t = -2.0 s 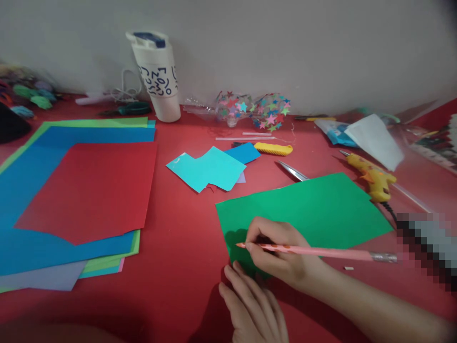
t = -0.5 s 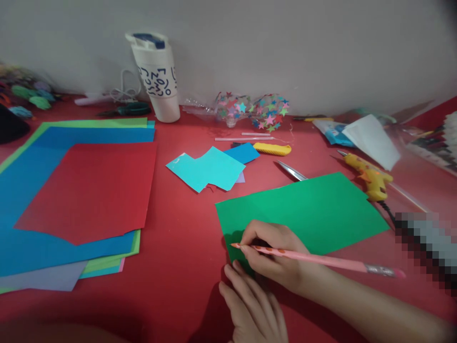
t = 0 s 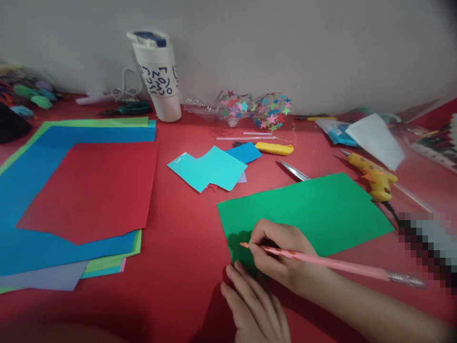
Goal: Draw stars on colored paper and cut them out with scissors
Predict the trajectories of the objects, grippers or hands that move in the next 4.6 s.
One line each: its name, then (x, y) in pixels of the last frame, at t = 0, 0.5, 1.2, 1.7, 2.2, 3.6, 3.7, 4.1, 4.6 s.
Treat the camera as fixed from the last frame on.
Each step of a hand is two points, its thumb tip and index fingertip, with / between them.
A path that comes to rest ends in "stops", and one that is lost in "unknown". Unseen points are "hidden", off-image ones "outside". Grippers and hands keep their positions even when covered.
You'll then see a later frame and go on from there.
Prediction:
pink pencil: (328, 263) (332, 264) (333, 275) (322, 261) (318, 259) (251, 271) stops
dark green paper sheet: (305, 212) (305, 212) (306, 214) (305, 212) (312, 214) (272, 156) (281, 164) (264, 164) (237, 131)
scissors with yellow and red handles: (296, 172) (296, 172) (296, 172) (296, 172) (296, 172) (296, 172) (296, 172) (320, 189) (320, 209)
left hand: (262, 299)/(253, 283) (263, 299)/(252, 283) (266, 301)/(252, 278) (270, 303)/(253, 282) (267, 299)/(256, 275) (205, 190)/(201, 185) (213, 192)/(209, 186) (215, 193)/(210, 184) (193, 163)/(185, 159)
right hand: (253, 244)/(258, 256) (254, 245)/(258, 256) (253, 254)/(253, 264) (252, 245)/(256, 255) (258, 214)/(247, 214) (259, 225)/(250, 231) (263, 221)/(249, 222) (339, 196)/(329, 197) (311, 217)/(314, 216)

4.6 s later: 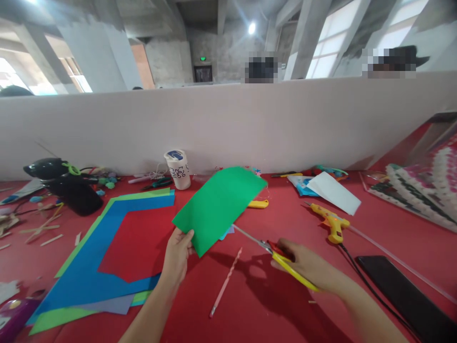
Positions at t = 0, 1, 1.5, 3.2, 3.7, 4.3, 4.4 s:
dark green paper sheet: (220, 207) (214, 193) (224, 208) (259, 240) (274, 232) (279, 233) (279, 233)
scissors with yellow and red handles: (275, 252) (256, 272) (250, 273) hidden (263, 253) (272, 246) (275, 246)
left hand: (197, 228)/(194, 224) (187, 228)/(185, 218) (198, 234)/(199, 230) (226, 257)/(229, 255) (210, 223)/(211, 226) (249, 232)/(245, 223) (247, 231)/(243, 224)
right hand: (272, 259)/(279, 259) (250, 276)/(264, 289) (242, 280)/(260, 293) unknown

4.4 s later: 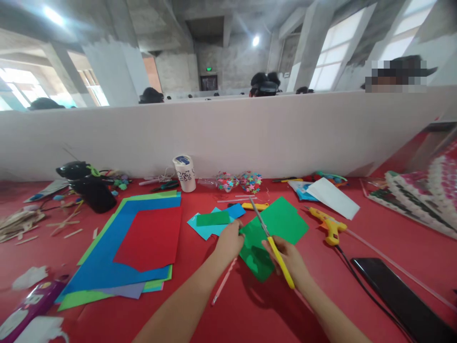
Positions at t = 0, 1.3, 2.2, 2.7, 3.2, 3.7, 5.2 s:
dark green paper sheet: (276, 232) (147, 237) (149, 227) (149, 227) (144, 221) (132, 215) (130, 215)
scissors with yellow and red handles: (271, 242) (188, 265) (169, 254) (165, 247) (176, 249) (158, 275) (156, 291)
light green paper sheet: hidden hidden hidden hidden hidden (152, 246) (135, 233)
red paper sheet: (150, 238) (150, 238) (150, 238) (150, 238) (122, 230) (112, 222) (110, 223)
large blue paper sheet: (104, 257) (104, 257) (105, 253) (109, 254) (110, 236) (109, 225) (112, 224)
lavender paper sheet: (127, 291) hidden hidden (145, 271) (131, 249) (115, 242) (105, 244)
left hand: (247, 231)/(243, 224) (140, 286)/(143, 265) (140, 261)/(145, 259) (141, 280)/(149, 263) (120, 257)/(128, 249) (101, 256)/(97, 250) (115, 248)/(109, 257)
right hand: (259, 239)/(272, 251) (177, 271)/(191, 274) (155, 264)/(167, 263) (151, 256)/(155, 256) (174, 265)/(177, 256) (172, 280)/(165, 274) (168, 279)/(163, 281)

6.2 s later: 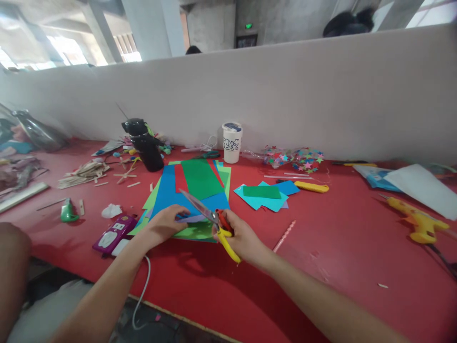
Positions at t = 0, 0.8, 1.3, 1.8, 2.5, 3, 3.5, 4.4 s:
scissors with yellow and red handles: (216, 223) (186, 244) (199, 225) (209, 214) (255, 220) hidden hidden (394, 337)
light green paper sheet: (193, 229) (158, 261) (167, 258) (162, 283) (139, 220) (238, 206) (296, 227) (312, 121)
large blue paper sheet: (171, 195) (181, 213) (181, 203) stops
lavender paper sheet: (191, 219) (155, 215) stops
left hand: (186, 220)/(188, 214) (198, 281)/(196, 266) (202, 286)/(197, 272) outside/(199, 337) (185, 340)/(199, 301) unknown
right hand: (214, 236)/(219, 229) (187, 266)/(198, 247) (208, 235)/(209, 222) (214, 224)/(215, 215) (214, 227)/(233, 231) unknown

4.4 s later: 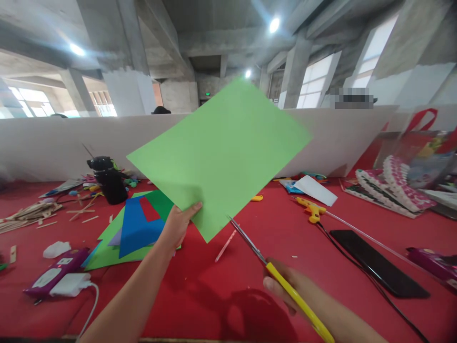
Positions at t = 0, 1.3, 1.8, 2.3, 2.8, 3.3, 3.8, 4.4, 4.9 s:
scissors with yellow and red handles: (271, 269) (274, 274) (274, 276) (274, 277) (272, 283) (267, 282) (266, 275) (256, 261) (249, 246)
light green paper sheet: (221, 152) (264, 193) (259, 215) (261, 242) (260, 247) (257, 243) (268, 249) (280, 251) (300, 255)
left hand: (202, 202)/(200, 192) (233, 226)/(232, 220) (243, 243)/(243, 235) (247, 261)/(248, 252) (230, 236)/(232, 234) (228, 225)/(227, 219) (238, 234)/(237, 229) (238, 243)/(237, 237) (240, 249)/(242, 244)

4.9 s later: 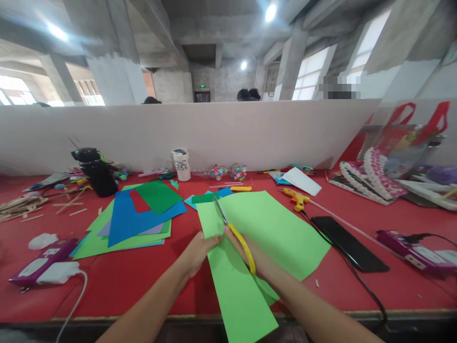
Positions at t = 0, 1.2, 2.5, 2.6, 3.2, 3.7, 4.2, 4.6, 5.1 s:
scissors with yellow and red handles: (233, 232) hidden (218, 207) (222, 208) (237, 201) (234, 203) (225, 213) (251, 213) (254, 214)
light green paper sheet: (278, 238) (292, 239) (144, 208) (144, 208) (136, 208) stops
light green paper strip: (234, 278) hidden (213, 241) (218, 239) (229, 226) (227, 231) (230, 244) (227, 249) (229, 241)
left hand: (225, 235)/(227, 230) (238, 232)/(238, 230) (149, 234)/(144, 227) (159, 231)/(163, 229) (185, 221)/(183, 220) (195, 206)/(194, 203) (193, 221)/(197, 218) (197, 227)/(198, 229) (199, 222)/(197, 223)

